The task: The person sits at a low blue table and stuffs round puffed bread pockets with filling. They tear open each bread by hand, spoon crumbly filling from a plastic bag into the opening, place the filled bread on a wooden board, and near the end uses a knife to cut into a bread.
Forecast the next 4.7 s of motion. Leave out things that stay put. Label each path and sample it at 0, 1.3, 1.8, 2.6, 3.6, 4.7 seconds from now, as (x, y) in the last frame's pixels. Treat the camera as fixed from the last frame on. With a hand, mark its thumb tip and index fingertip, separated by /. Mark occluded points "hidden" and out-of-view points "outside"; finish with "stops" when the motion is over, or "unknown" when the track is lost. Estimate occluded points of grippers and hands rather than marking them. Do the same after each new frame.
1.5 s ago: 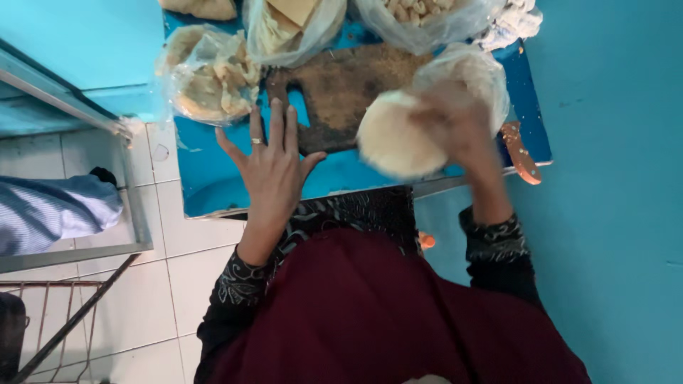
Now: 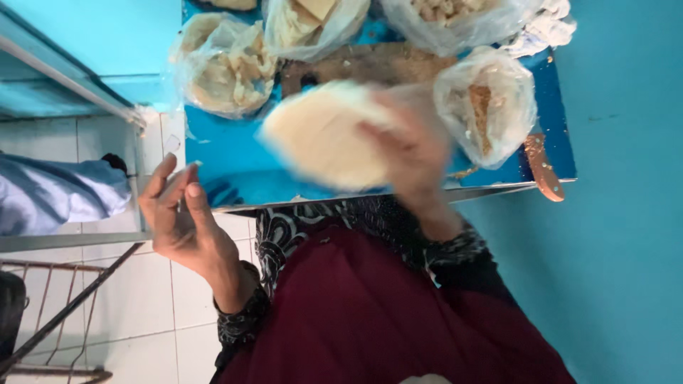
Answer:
stack of thin round wrappers: (333, 137) (216, 165) (229, 161) (229, 161) (257, 187) (486, 126)
crumpled white cloth: (544, 28) (544, 28) (544, 28) hidden (541, 43) (541, 43)
left hand: (197, 184)/(190, 170) (216, 171)/(169, 150) (238, 171)/(209, 153) (303, 161)/(309, 129) (262, 222)/(216, 213) (313, 192)/(305, 171)
right hand: (360, 126)/(372, 95) (346, 172)/(340, 132) (587, 78)/(617, 43) unknown

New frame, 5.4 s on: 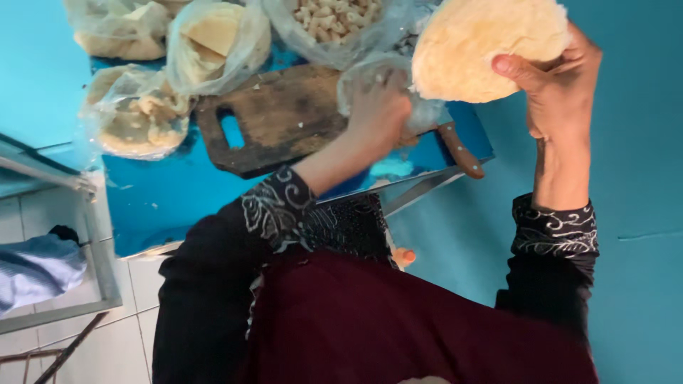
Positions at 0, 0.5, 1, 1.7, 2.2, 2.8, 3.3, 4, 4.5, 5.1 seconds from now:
stack of thin round wrappers: (487, 47) (490, 83) (398, 142) (324, 87) (249, 67) (279, 77) (225, 167) (237, 161) (260, 163) (264, 167)
small plastic bag of brown crumbly filling: (386, 94) (415, 88) (401, 81) (381, 86) (364, 91) stops
left hand: (403, 118)/(399, 106) (405, 86)/(396, 80) (400, 85)/(397, 67) (261, 177)/(250, 146) (224, 187)/(201, 162) (199, 198)/(174, 162) (137, 183)/(197, 145) (213, 216)/(182, 140) (275, 211)/(208, 157) (186, 198)/(212, 167)
right hand: (495, 61)/(519, 21) (494, 102)/(507, 74) (420, 134)/(416, 114) (323, 103)/(327, 61) (257, 66)/(256, 38) (268, 90)/(274, 61) (259, 217)/(225, 191) (255, 210)/(233, 188) (274, 181)/(265, 164) (294, 152)/(268, 148)

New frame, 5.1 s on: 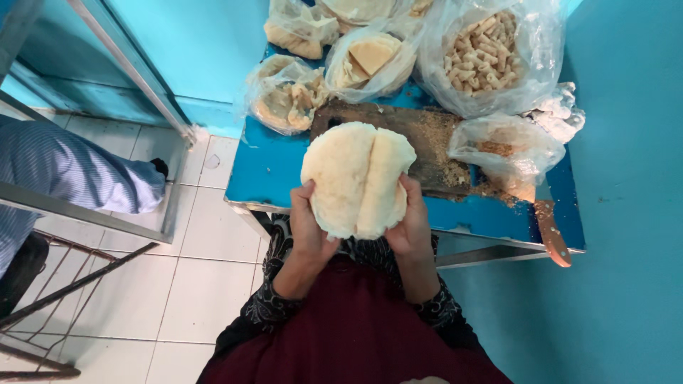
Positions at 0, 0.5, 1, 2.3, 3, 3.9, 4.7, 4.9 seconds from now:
stack of thin round wrappers: (365, 180) (435, 192) (377, 206) (365, 158) (361, 164) (367, 175) (363, 187) (372, 185)
stack of thin round wrappers: hidden (279, 162) (263, 167) stops
left hand: (308, 181)/(335, 164) (262, 162)/(244, 143) (352, 183)/(379, 174) (367, 191)/(353, 142) (351, 211)/(361, 162) (374, 219)/(364, 160) (358, 216)/(356, 155) (367, 215)/(364, 162)
right hand: (405, 177)/(381, 166) (470, 178)/(455, 160) (398, 177)/(403, 182) (373, 182)/(374, 176) (362, 209)/(361, 202) (378, 199)/(377, 200) (385, 193)/(389, 189) (373, 210)/(383, 201)

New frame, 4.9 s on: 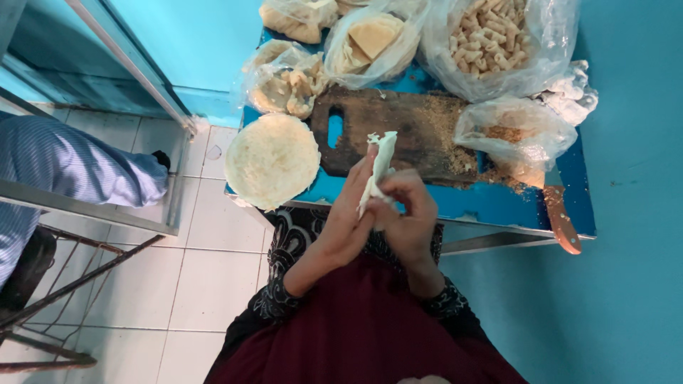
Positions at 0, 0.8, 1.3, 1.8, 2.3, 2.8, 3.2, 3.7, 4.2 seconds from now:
stack of thin round wrappers: (378, 173) (371, 180) (291, 166) (239, 164) (305, 172) (348, 178) (338, 187) (253, 180) (281, 184)
single thin round wrapper: hidden (393, 177) (414, 185) (373, 116) (381, 132) (381, 132) (381, 132) (381, 132) hidden
single thin round wrapper: hidden hidden hidden hidden hidden (369, 188) (365, 201) (447, 96) (377, 127)
left hand: (374, 203)/(369, 150) (363, 194)/(365, 170) (250, 176)/(259, 151) (196, 181)/(206, 153) (254, 188)/(289, 158) (344, 195)/(344, 169) (331, 198)/(330, 176) (242, 187)/(242, 167) (269, 192)/(268, 168)
right hand: (380, 198)/(390, 188) (393, 181)/(394, 163) (448, 180)/(435, 160) (388, 137)/(384, 132) (366, 183)/(370, 160) (387, 170)/(379, 164) (375, 187)/(368, 176) (448, 94)/(446, 86) (388, 160)/(376, 147)

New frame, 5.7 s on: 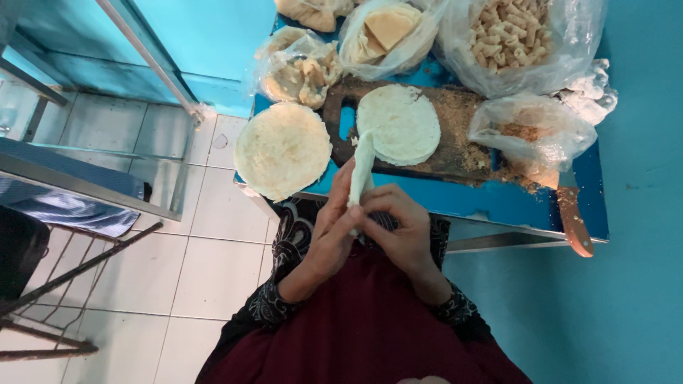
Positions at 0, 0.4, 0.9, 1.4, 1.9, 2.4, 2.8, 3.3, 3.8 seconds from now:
stack of thin round wrappers: (362, 174) (353, 174) (360, 177) (382, 184) (378, 196) (386, 199) (373, 214) (367, 208) (247, 188)
single thin round wrapper: hidden hidden hidden hidden hidden hidden (390, 218) (394, 211) (464, 198)
left hand: (353, 206)/(354, 160) (356, 213)/(355, 172) (362, 217)/(354, 163) (375, 211)/(371, 176) (383, 215)/(379, 181) (381, 221)/(388, 191) (367, 210)/(373, 192) (335, 200)/(352, 187) (210, 214)/(219, 172)
right hand: (360, 219)/(365, 209) (374, 206)/(376, 197) (365, 216)/(373, 211) (381, 215)/(390, 198) (380, 213)/(391, 206) (406, 200)/(411, 195) (399, 216)/(405, 212) (416, 200)/(407, 175) (501, 177)/(479, 159)

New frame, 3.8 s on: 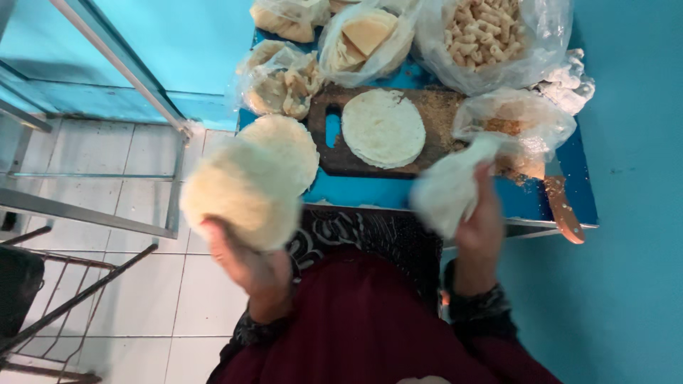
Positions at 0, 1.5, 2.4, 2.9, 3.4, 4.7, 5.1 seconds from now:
stack of thin round wrappers: (241, 197) (336, 181) (353, 180) (366, 178) (373, 182) (375, 203) (372, 200)
single thin round wrapper: (450, 190) (385, 124) stops
left hand: (208, 224)/(213, 184) (298, 198)/(330, 172) (329, 204)/(353, 184) (344, 208)/(357, 174) (372, 221)/(363, 177) (345, 201)/(369, 190) (359, 208)/(371, 186)
right hand: (482, 167)/(461, 152) (343, 230)/(350, 204) (360, 218)/(360, 212) (364, 221)/(365, 215) (384, 207)/(385, 200) (396, 209)/(411, 194) (371, 229)/(391, 206)

